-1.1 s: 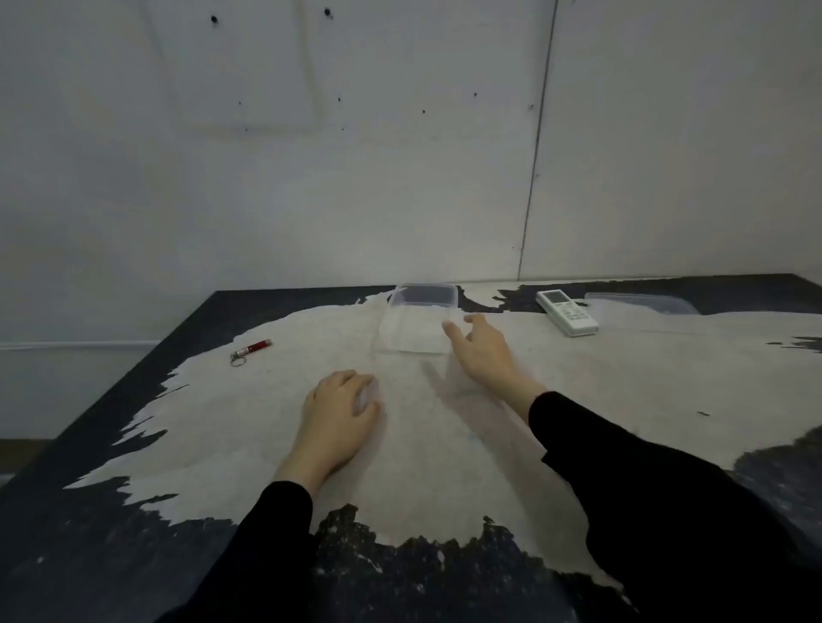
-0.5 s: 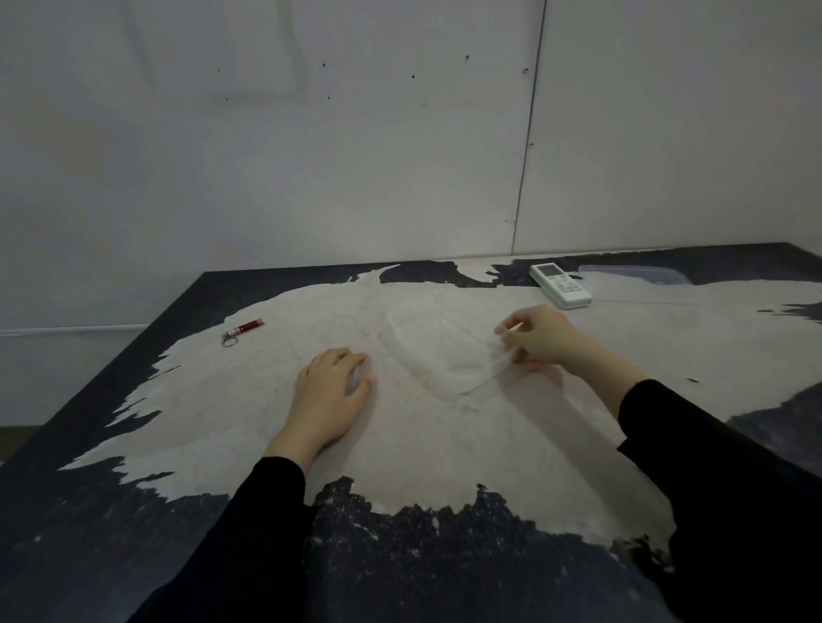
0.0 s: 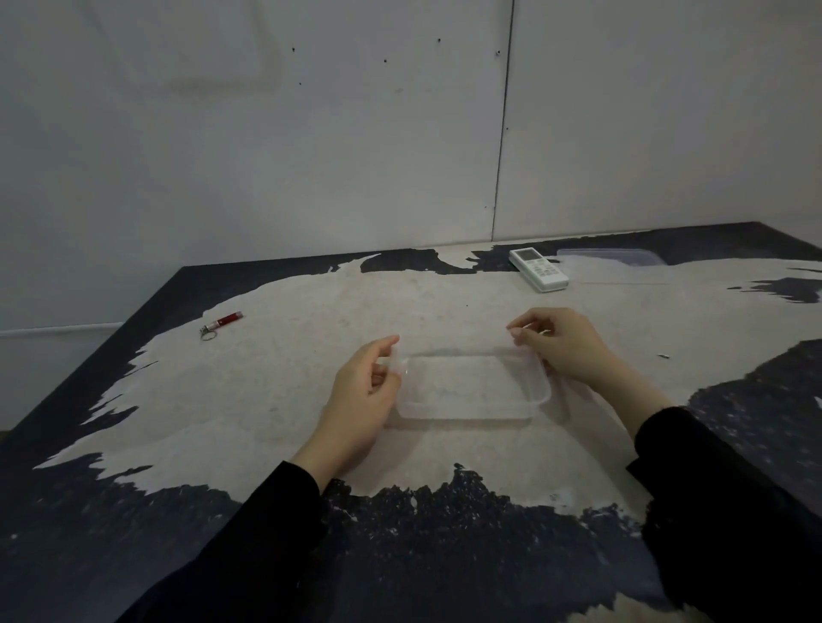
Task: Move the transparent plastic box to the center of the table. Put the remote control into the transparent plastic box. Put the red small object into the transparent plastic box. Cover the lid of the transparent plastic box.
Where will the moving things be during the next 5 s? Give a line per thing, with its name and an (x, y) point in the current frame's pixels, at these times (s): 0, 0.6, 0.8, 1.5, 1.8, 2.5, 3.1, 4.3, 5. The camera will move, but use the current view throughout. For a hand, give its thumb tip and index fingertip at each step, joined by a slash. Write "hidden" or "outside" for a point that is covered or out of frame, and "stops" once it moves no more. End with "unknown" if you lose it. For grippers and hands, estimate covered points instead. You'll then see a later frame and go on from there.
white remote control: (538, 270) (536, 268) (521, 271) (449, 367) stops
small red keychain: (222, 324) (222, 324) (222, 324) (222, 324) (222, 324) (292, 318) (363, 312) (430, 396) (430, 396)
transparent plastic lid: (614, 265) (614, 265) (614, 265) (614, 265) (614, 265) (614, 265) (614, 265) (614, 265) (593, 268)
left hand: (397, 365)/(399, 333) (400, 359)/(396, 328) (400, 359)/(396, 328) (394, 353)/(395, 328) (397, 354)/(392, 325) (235, 322)/(231, 323) (361, 298)/(358, 287) (428, 366)/(437, 364) (405, 351)/(403, 326)
right hand: (512, 329)/(507, 333) (537, 286)/(561, 273) (535, 281)/(545, 272) (481, 378)/(461, 344) (478, 349)/(469, 334) (537, 342)/(527, 338) (522, 316)/(513, 301) (495, 357)/(486, 352) (568, 288)/(579, 286)

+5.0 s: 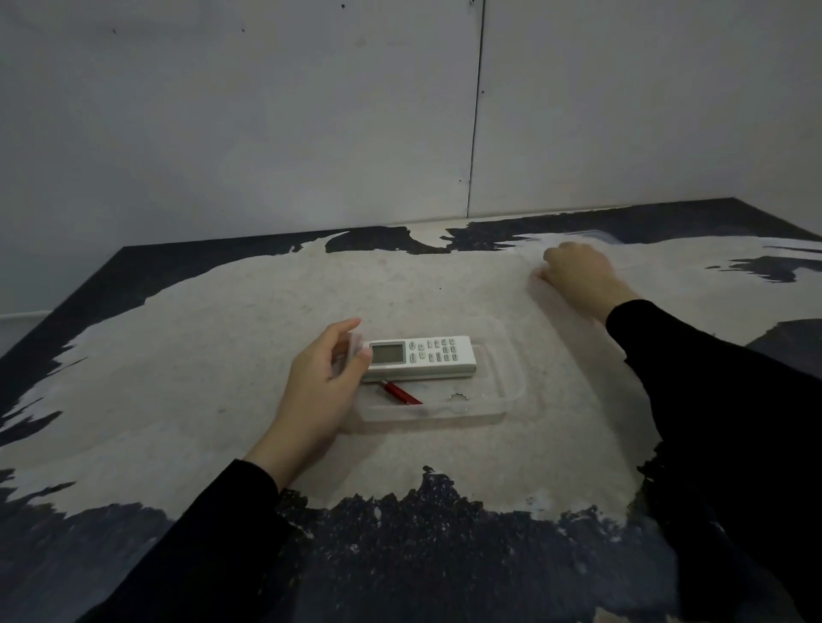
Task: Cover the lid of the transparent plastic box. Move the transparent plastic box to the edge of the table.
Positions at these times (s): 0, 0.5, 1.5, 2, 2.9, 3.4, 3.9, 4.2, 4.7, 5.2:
transparent plastic box: (437, 378) (437, 378) (437, 378) (437, 378) (437, 378) (437, 378) (437, 378) (437, 378) (461, 358) (639, 256)
white remote control: (419, 357) (419, 357) (419, 357) (419, 357) (419, 357) (419, 357) (419, 357) (419, 357) (449, 342) (621, 251)
small red keychain: (397, 392) (413, 398) (402, 420) (402, 420) (402, 420) (402, 420) (402, 420) (402, 420) (438, 401) (628, 279)
transparent plastic lid: (573, 247) (515, 271) (486, 208) (442, 330) (435, 358) (432, 361) (434, 364) (443, 359) (465, 341) (645, 243)
left hand: (369, 343)/(367, 314) (414, 385)/(421, 372) (379, 343)/(362, 300) (401, 386)/(369, 315) (418, 363)/(402, 319) (417, 381)/(403, 324) (424, 356)/(416, 313) (399, 336)/(399, 301) (410, 367)/(391, 327) (624, 267)/(609, 254)
right hand: (547, 269)/(557, 266) (585, 277)/(576, 271) (565, 252)/(564, 239) (522, 326)/(525, 315) (462, 347)/(465, 308) (451, 367)/(463, 315) (429, 367)/(424, 316) (447, 332)/(445, 315) (522, 391)/(496, 377) (653, 269)/(662, 264)

